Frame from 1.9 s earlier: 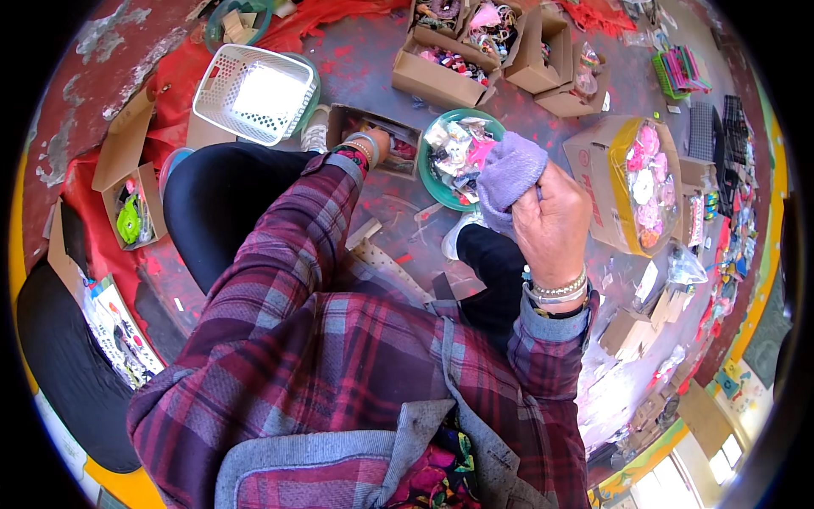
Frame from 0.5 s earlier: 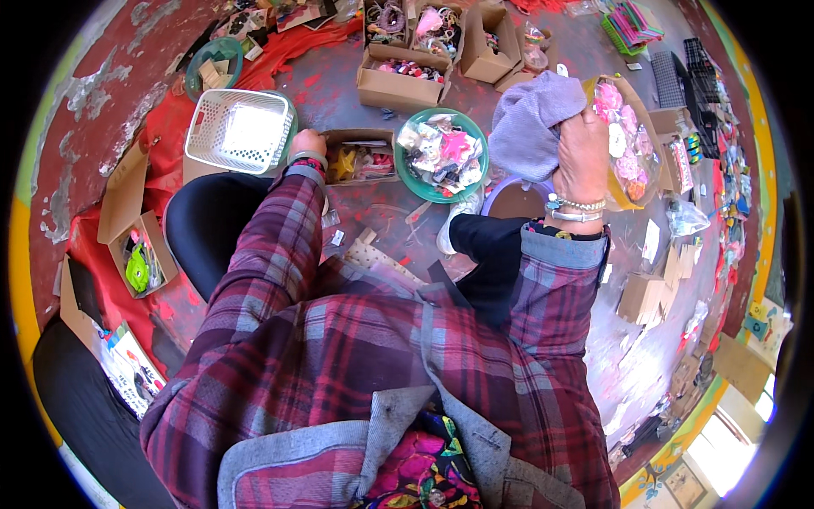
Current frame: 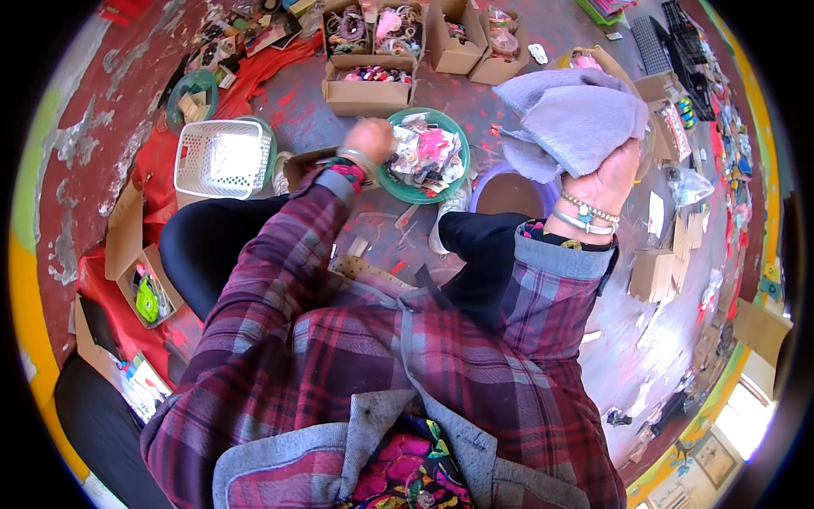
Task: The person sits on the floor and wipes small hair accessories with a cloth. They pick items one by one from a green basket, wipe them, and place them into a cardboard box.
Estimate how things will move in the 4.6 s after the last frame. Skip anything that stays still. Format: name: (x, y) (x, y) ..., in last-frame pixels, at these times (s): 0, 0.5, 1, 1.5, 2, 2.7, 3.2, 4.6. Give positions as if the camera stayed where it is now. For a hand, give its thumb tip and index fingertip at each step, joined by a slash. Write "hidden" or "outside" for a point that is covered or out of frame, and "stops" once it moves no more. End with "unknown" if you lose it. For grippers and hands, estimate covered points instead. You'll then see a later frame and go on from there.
lavender cloth: (570, 121) (578, 135) (564, 127) (430, 103) (448, 101) (470, 133) (448, 133) (508, 127)
pink star hair clip: (432, 145) (440, 147) (421, 120) (417, 163) (432, 173) (302, 153) (302, 172) hidden
left hand: (388, 137)/(386, 133) (433, 138)/(423, 138) (401, 110)/(406, 105) (387, 95)/(423, 87) (417, 157)/(425, 137) (296, 154)/(318, 148) (293, 164)/(289, 165) (336, 150)/(334, 155)
right hand: (633, 104)/(611, 80) (636, 126)/(617, 96) (622, 112)/(601, 87) (430, 113)/(437, 96) (457, 99)/(451, 97) (496, 82)/(474, 83) (468, 76)/(444, 78) (541, 79)/(514, 74)

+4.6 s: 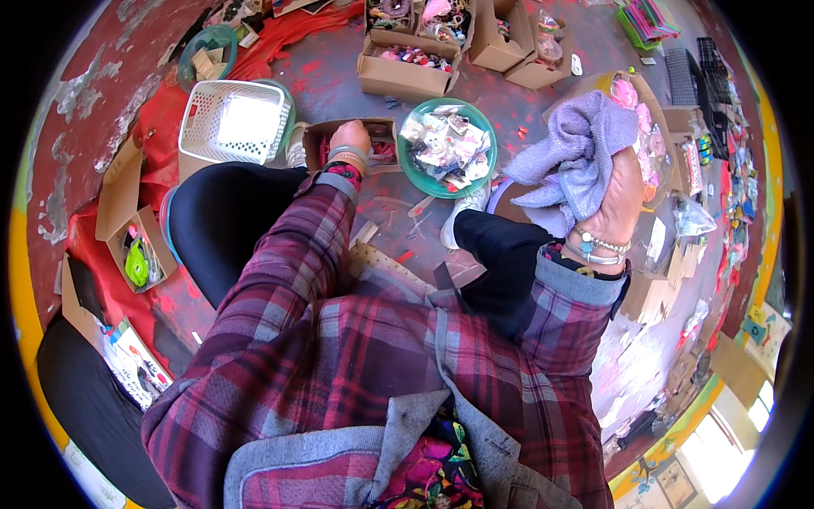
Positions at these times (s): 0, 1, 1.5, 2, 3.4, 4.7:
lavender cloth: (575, 155) (591, 159) (577, 152) (580, 152) (587, 150) (526, 143)
clear packet with white accessory card: hidden (430, 127) (425, 110) (468, 91) (476, 154) (358, 147)
left hand: (361, 127)/(358, 131) (412, 119)/(406, 115) (413, 103)/(411, 108) (442, 88)/(460, 65) (398, 171)/(439, 177) (350, 145)/(349, 138)
right hand: (618, 119)/(593, 105) (637, 130)/(607, 112) (624, 119)/(593, 108) (632, 135)/(599, 106) (654, 149)/(618, 107) (574, 103)/(548, 91)

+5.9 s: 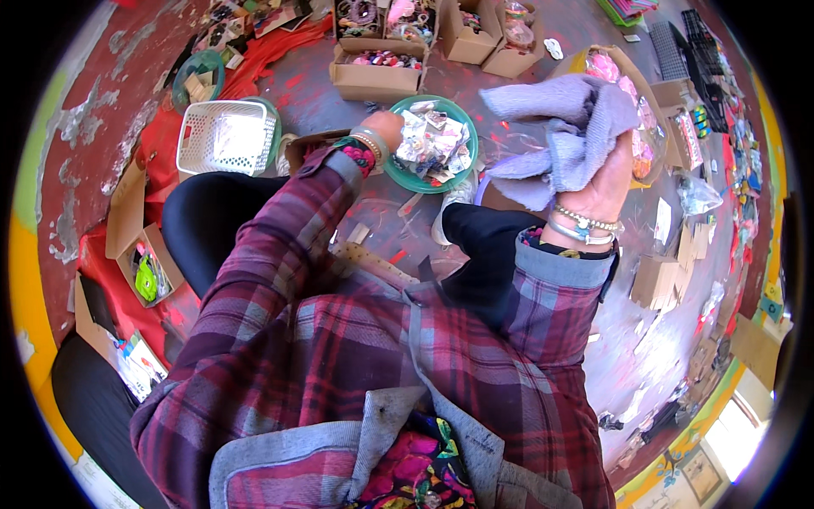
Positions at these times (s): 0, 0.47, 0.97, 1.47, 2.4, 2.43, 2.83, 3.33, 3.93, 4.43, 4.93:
lavender cloth: (570, 134) (557, 129) (549, 128) (547, 126) (410, 116) (399, 116) (371, 117) (389, 132) (393, 115) (439, 111) (381, 144)
dark purple claw hair clip: hidden hidden hidden hidden (371, 107) (376, 106) (374, 109) (371, 112) (368, 116) (317, 114) (329, 134)
left hand: (398, 132)/(397, 129) (401, 138)/(397, 133) (403, 137)/(400, 131) (414, 130)/(415, 117) (342, 108)/(368, 98) (343, 109)/(370, 99) (339, 108)/(359, 101) (353, 112)/(380, 110) (364, 146)/(367, 98) (334, 133)/(315, 106) (367, 158)/(362, 125)
right hand: (630, 110)/(601, 85) (616, 102)/(583, 76) (611, 103)/(579, 79) (606, 99)/(576, 75) (421, 111)/(418, 59) (401, 115)/(407, 62) (369, 114)/(364, 89) (395, 95)/(387, 85) (396, 87)/(388, 70) (479, 64)/(445, 61) (384, 101)/(377, 94)

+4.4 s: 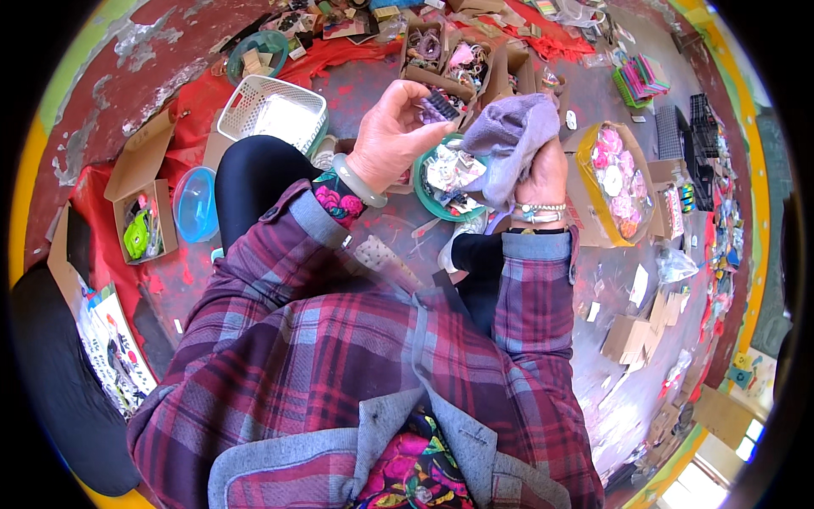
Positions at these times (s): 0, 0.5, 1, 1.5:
lavender cloth: (509, 140) (465, 150) (529, 149) (537, 152)
dark purple claw hair clip: (438, 108) (405, 135) (388, 150) hidden
left hand: (446, 127)/(437, 102) (457, 155)/(457, 131) (385, 154)/(384, 142) (385, 146)/(383, 149)
right hand: (546, 115)/(521, 106) (481, 119)/(471, 113) (569, 121)/(549, 116) (581, 126)/(560, 119)

